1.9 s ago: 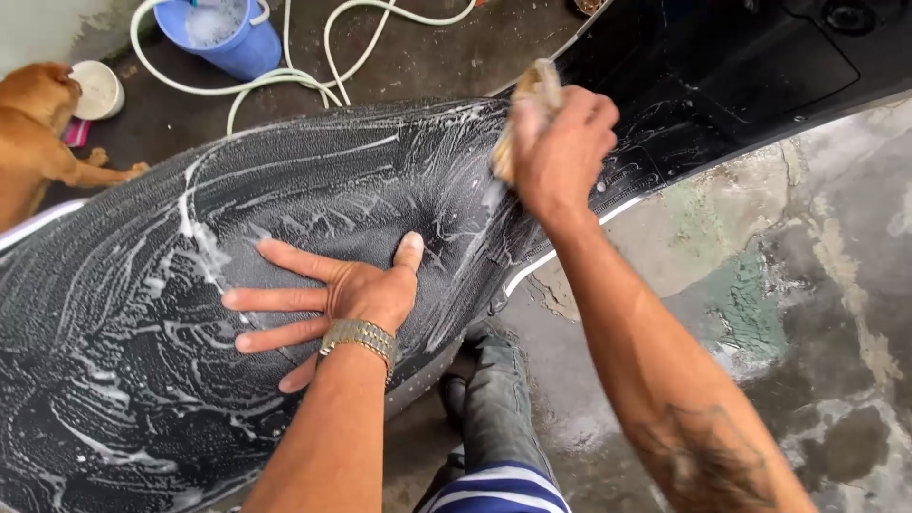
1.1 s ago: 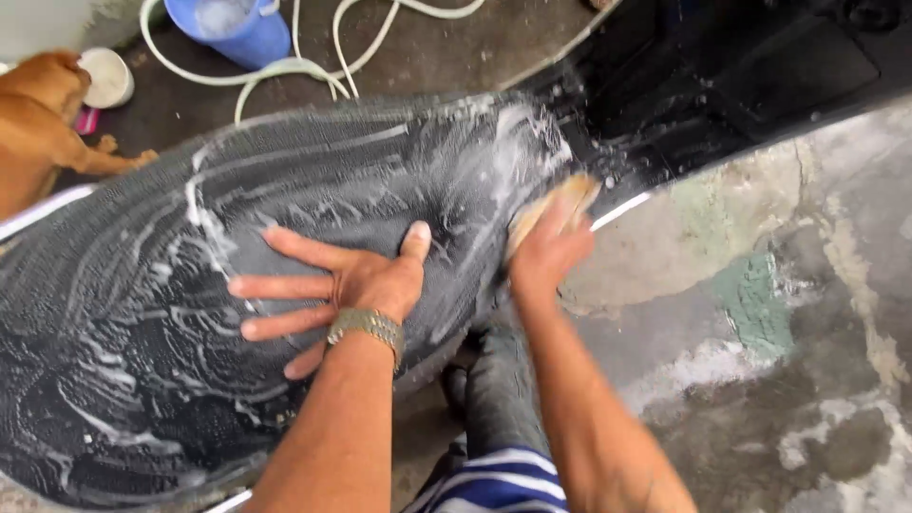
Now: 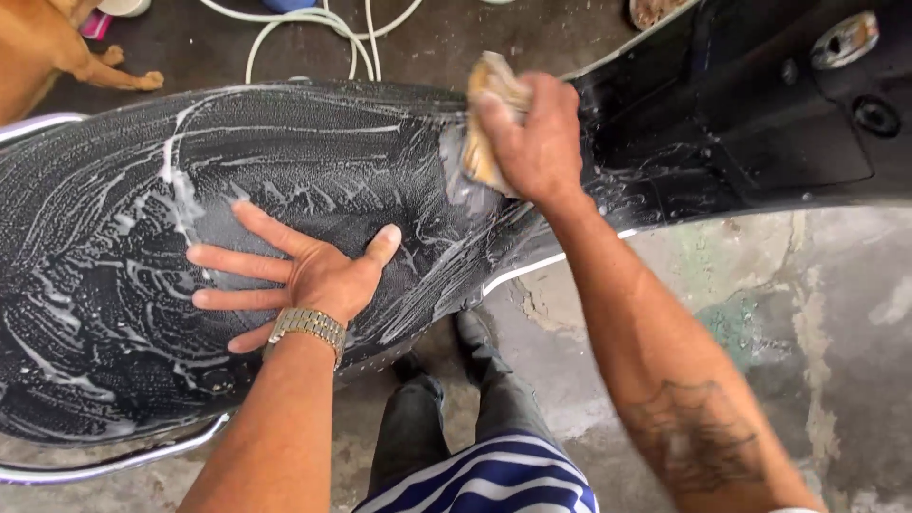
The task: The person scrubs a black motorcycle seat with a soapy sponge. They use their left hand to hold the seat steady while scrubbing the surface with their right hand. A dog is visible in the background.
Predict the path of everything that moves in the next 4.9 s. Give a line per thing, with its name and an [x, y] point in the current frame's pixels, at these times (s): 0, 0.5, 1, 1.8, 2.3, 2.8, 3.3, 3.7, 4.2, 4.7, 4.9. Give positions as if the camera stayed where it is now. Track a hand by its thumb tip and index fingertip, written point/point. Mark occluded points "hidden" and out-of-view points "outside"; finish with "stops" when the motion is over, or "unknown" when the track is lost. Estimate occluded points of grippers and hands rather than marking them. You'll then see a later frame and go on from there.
soapy yellow sponge: [493, 121] [484, 109] [382, 119] [496, 126] [476, 137] [467, 216] [520, 195] [521, 132] [416, 118] [494, 135] [553, 144]
right hand: [484, 101]/[494, 111] [477, 100]/[519, 89] [365, 98]/[408, 79] [492, 109]/[524, 105] [469, 131]/[520, 113] [450, 215]/[507, 199] [505, 191]/[554, 193] [554, 119]/[604, 120] [403, 48]/[464, 41] [469, 128]/[523, 115] [524, 118]/[577, 105]

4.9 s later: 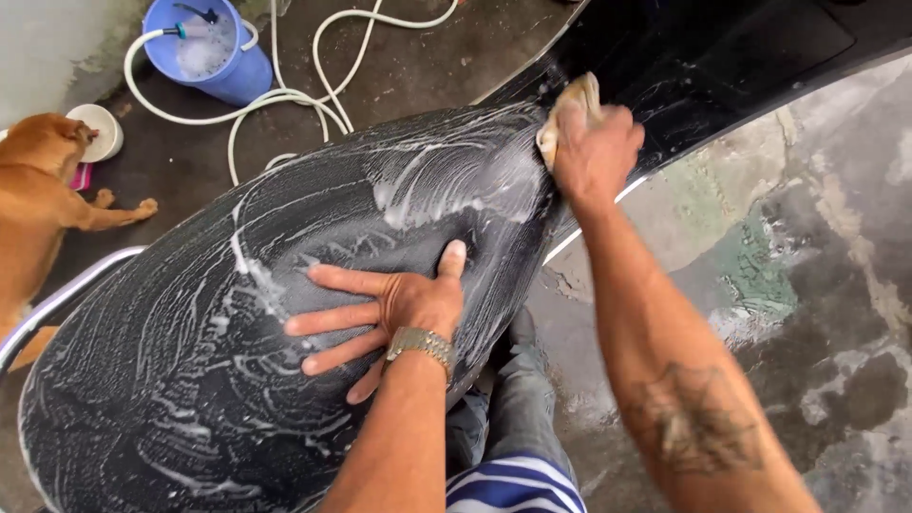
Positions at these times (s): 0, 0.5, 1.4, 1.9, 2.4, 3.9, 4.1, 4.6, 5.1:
soapy yellow sponge: [570, 117] [508, 273] [545, 108] [390, 184] [364, 177] [307, 232] [229, 359] [176, 273] [325, 202]
right hand: [536, 103]/[580, 75] [466, 281]/[502, 264] [495, 138]/[524, 113] [367, 182]/[384, 137] [338, 178]/[360, 139] [313, 230]/[308, 178] [270, 347]/[247, 295] [377, 249]/[464, 163] [361, 249]/[463, 156]

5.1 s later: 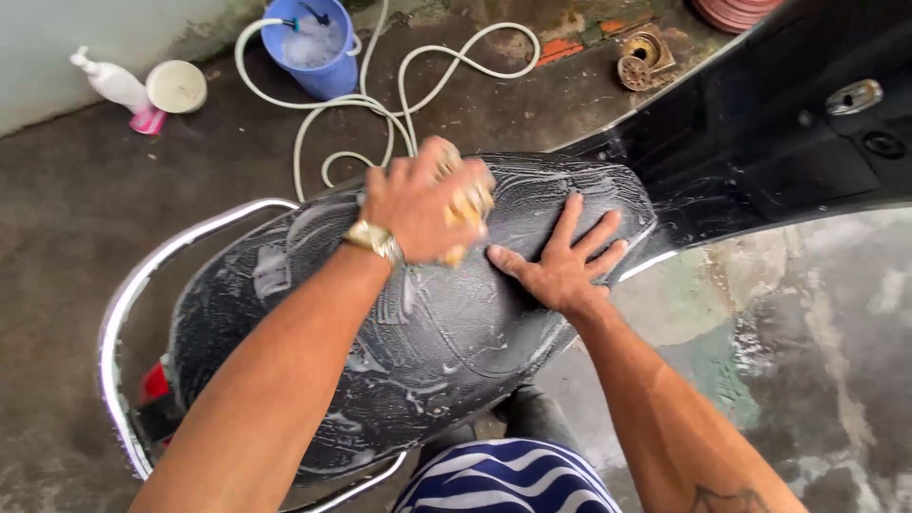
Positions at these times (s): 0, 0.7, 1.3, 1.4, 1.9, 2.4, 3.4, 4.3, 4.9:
soapy yellow sponge: [456, 202] [490, 170] [307, 214] [253, 220] [263, 294] [282, 318] [216, 400] [243, 337] [399, 180]
left hand: [474, 221]/[475, 158] [504, 170]/[494, 128] [318, 215]/[279, 175] [268, 222]/[219, 196] [283, 304]/[230, 253] [316, 354]/[292, 297] [262, 379]/[169, 388] [296, 340]/[215, 296] [428, 198]/[418, 156]
right hand: [488, 246]/[579, 195] [476, 251]/[582, 192] [481, 248]/[580, 194] [481, 249]/[580, 195] [483, 248]/[584, 195] [481, 251]/[582, 199] [474, 250]/[574, 202] [467, 247]/[563, 187] [477, 246]/[575, 192]

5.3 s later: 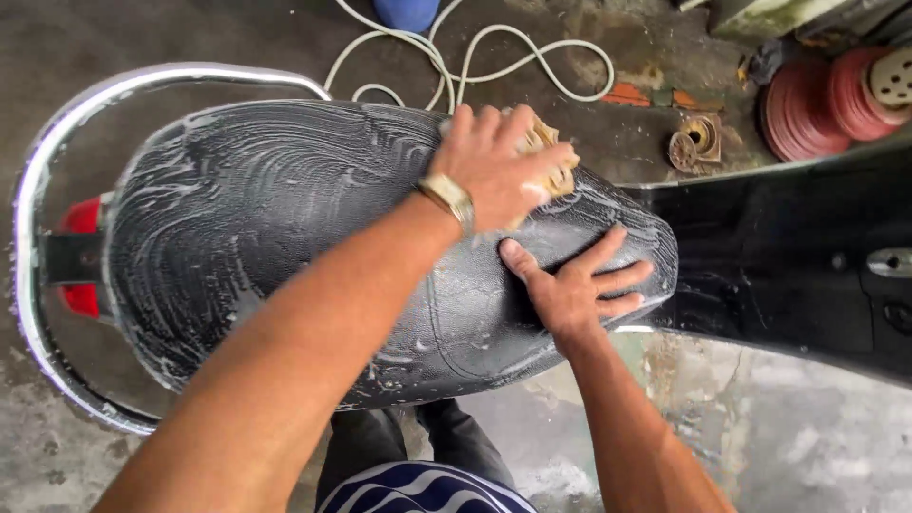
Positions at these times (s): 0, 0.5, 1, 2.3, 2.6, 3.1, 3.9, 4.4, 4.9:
soapy yellow sponge: [536, 161] [576, 170] [584, 258] [579, 170] [669, 207] [668, 270] [687, 232] [693, 275] [634, 327]
left hand: [536, 194]/[559, 142] [566, 210]/[596, 171] [587, 320]/[587, 287] [555, 378]/[523, 239] stops
right hand: [505, 241]/[620, 236] [517, 241]/[624, 236] [561, 313]/[636, 248] [580, 167]/[597, 145] [663, 202]/[663, 203] [657, 269]/[696, 251] [686, 228]/[677, 228] [696, 272]/[691, 273] [663, 313]/[654, 310]

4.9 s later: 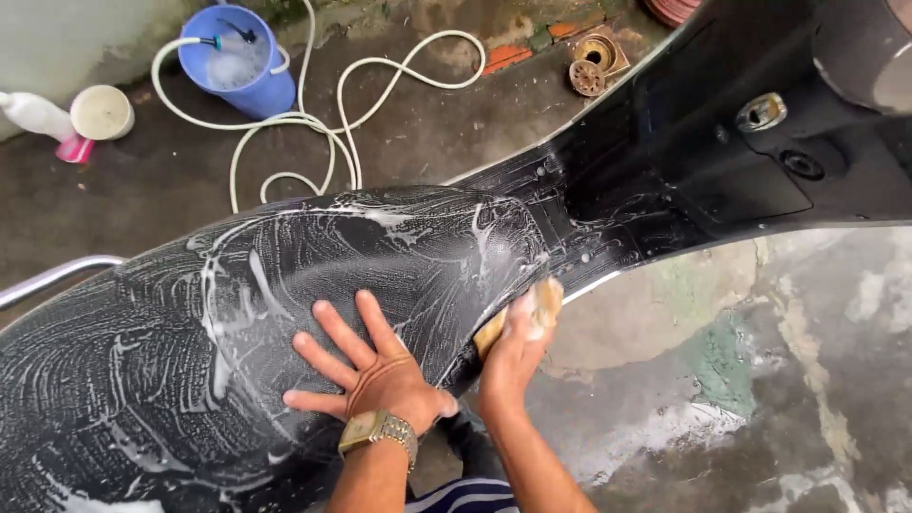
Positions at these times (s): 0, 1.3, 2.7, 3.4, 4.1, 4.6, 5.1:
soapy yellow sponge: [523, 313] [458, 191] [501, 218] [523, 285] [473, 215] [362, 189] [276, 184]
left hand: [457, 411]/[354, 293] [454, 409]/[355, 292] [452, 409]/[352, 291] [454, 411]/[353, 292] [452, 409]/[348, 292] [449, 413]/[354, 295] [432, 367]/[361, 294]
right hand: [534, 291]/[545, 282] [448, 204]/[472, 173] [493, 220]/[505, 191] [505, 287]/[551, 267] [460, 228]/[486, 186] [355, 222]/[369, 177] [267, 202]/[289, 162]

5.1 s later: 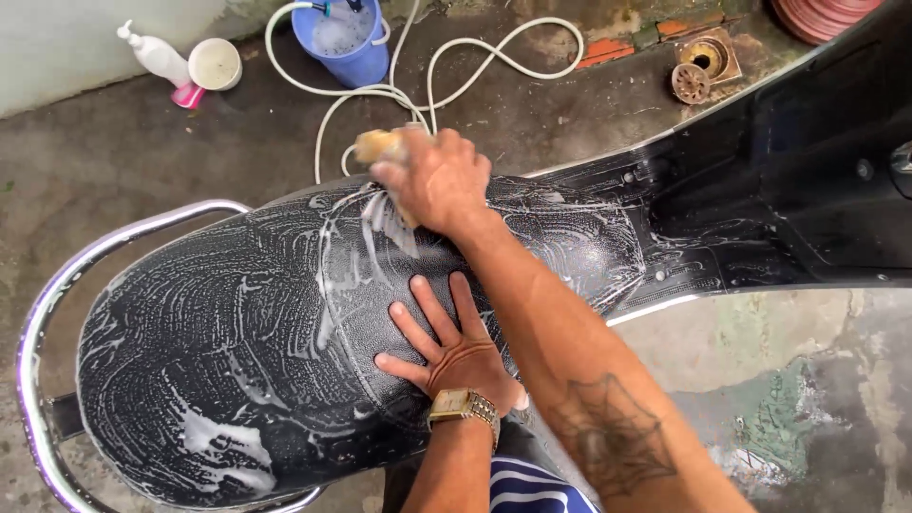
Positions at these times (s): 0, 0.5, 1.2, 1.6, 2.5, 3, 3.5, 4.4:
soapy yellow sponge: [388, 164] [536, 207] [610, 262] [590, 323] [550, 363] [520, 347] [550, 289] [478, 191]
left hand: [507, 365]/[452, 282] [507, 386]/[449, 277] [514, 398]/[446, 276] [533, 379]/[446, 276] [361, 363]/[341, 297] [360, 350]/[343, 293] stops
right hand: [379, 179]/[401, 144] [523, 217]/[550, 178] [599, 254]/[639, 234] [587, 306]/[631, 298] [533, 360]/[582, 367] [494, 345]/[547, 342] [539, 274]/[596, 267] [461, 198]/[497, 180]

